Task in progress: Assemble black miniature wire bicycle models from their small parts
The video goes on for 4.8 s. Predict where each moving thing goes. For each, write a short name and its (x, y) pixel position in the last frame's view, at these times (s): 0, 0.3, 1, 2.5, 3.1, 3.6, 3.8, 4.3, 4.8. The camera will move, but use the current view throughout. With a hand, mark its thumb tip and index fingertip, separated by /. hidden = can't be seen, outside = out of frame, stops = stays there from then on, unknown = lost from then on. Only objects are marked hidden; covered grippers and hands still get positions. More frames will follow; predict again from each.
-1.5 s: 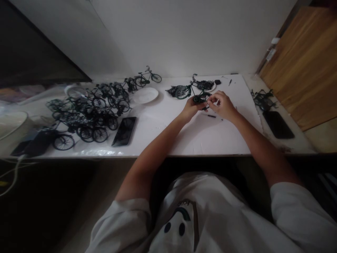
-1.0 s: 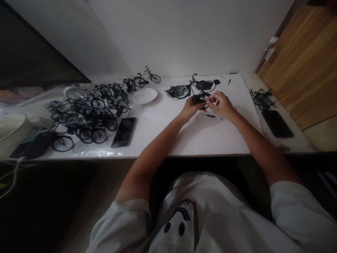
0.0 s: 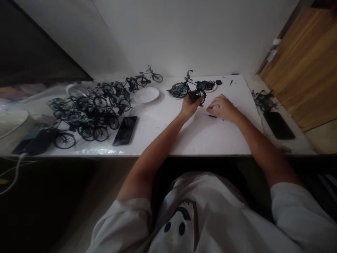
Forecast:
small black-handled screwdriver: (212, 116) (210, 116) (212, 98) (213, 99) (213, 100) (213, 100) stops
right hand: (206, 110)/(208, 111) (206, 119)/(209, 117) (208, 98)/(208, 98) (209, 99)/(208, 98) (208, 98)/(208, 103) (209, 101)/(210, 100) (208, 102)/(209, 98) (208, 99)/(210, 105) (207, 102)/(209, 101)

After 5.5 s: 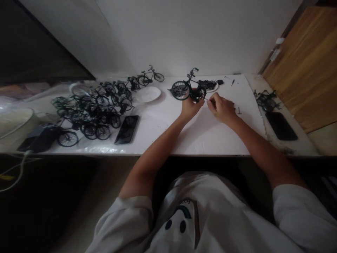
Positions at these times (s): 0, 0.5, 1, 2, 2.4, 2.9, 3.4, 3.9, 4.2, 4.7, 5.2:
right hand: (207, 102)/(208, 100) (207, 101)/(207, 100) (207, 101)/(208, 102) (209, 102)/(209, 102) (207, 100)/(208, 107) (210, 92)/(211, 105) (209, 100)/(208, 101) (206, 98)/(207, 109) (207, 93)/(208, 108) (207, 101)/(207, 102) (208, 97)/(206, 107)

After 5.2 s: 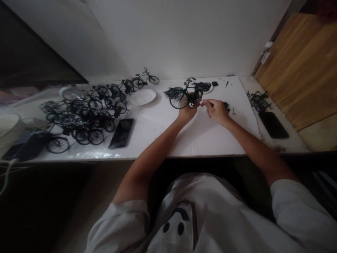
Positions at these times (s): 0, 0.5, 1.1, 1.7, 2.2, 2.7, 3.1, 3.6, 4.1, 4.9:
black miniature bicycle model: (186, 96) (187, 98) (186, 96) (186, 96) (188, 98) (189, 92) (192, 93) (194, 94) (194, 95) (204, 81)
small black-handled screwdriver: (208, 102) (210, 102) (211, 100) (210, 102) (211, 102) (215, 99) (214, 100) (215, 101) (214, 101) (219, 95)
left hand: (199, 100)/(195, 95) (198, 100)/(196, 94) (201, 98)/(197, 92) (199, 99)/(196, 93) (200, 100)/(197, 95) (205, 101)/(199, 93) (206, 104)/(201, 95) (205, 106)/(202, 94) (201, 106)/(201, 94) (202, 99)/(204, 98)
right hand: (202, 98)/(201, 108) (204, 94)/(204, 107) (205, 96)/(208, 107) (204, 97)/(204, 109) (205, 93)/(208, 107) (214, 88)/(213, 97) (211, 89)/(211, 97) (217, 84)/(211, 98) (204, 97)/(208, 102) (210, 90)/(213, 90)

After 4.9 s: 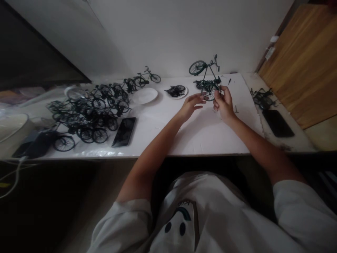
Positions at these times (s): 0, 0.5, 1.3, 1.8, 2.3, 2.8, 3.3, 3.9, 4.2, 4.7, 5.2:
black miniature bicycle model: (206, 79) (197, 79) (198, 80) (202, 84) (204, 93) (201, 90) (198, 89) (199, 88) (197, 89) (192, 86) (192, 85)
small black-handled screwdriver: (221, 93) (218, 94) (219, 93) (220, 94) (215, 100) (212, 102) (214, 100) (215, 100) (215, 100) (220, 106) (220, 107)
left hand: (204, 97)/(206, 96) (202, 92)/(200, 96) (201, 91)/(199, 96) (205, 97)/(205, 97) (207, 98)/(209, 100) (206, 97)/(204, 97) (201, 98)/(199, 97) (202, 100)/(199, 97) (204, 97)/(201, 97) (201, 95)/(197, 95) (201, 96)/(196, 95)
right hand: (213, 87)/(215, 88) (209, 90)/(213, 95) (214, 87)/(214, 95) (210, 93)/(213, 94) (206, 99)/(208, 96) (204, 106)/(203, 95) (209, 99)/(207, 94) (208, 99)/(208, 99) (207, 98)/(207, 98) (214, 110)/(216, 109) (217, 113)/(218, 114)

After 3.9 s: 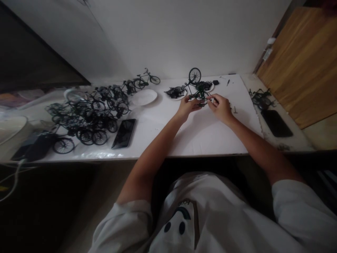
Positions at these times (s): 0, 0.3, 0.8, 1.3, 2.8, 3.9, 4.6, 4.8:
black miniature bicycle model: (197, 89) (196, 90) (190, 87) (191, 87) (190, 86) (191, 83) (193, 83) (194, 85)
small black-handled screwdriver: (214, 100) (214, 101) (219, 106) (219, 107) (211, 115) (212, 106) (214, 104) (216, 100)
right hand: (207, 100)/(207, 100) (206, 99)/(206, 99) (213, 111)/(215, 110) (216, 114)/(218, 114) (209, 123)/(210, 122) (204, 109)/(208, 109) (205, 107)/(209, 108) (206, 101)/(210, 103)

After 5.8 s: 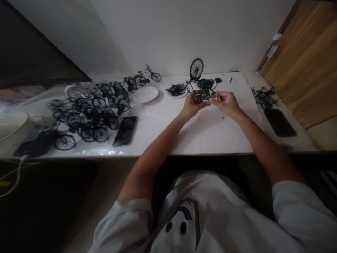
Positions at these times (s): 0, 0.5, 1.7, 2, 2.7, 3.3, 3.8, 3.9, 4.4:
small black-handled screwdriver: (219, 96) (219, 97) (220, 106) (220, 106) (219, 101) (220, 97) stops
right hand: (208, 99)/(211, 100) (207, 99)/(211, 101) (215, 113)/(216, 112) (215, 112)/(215, 111) (212, 107)/(214, 106) (209, 96)/(212, 98) (209, 99)/(211, 100) stops

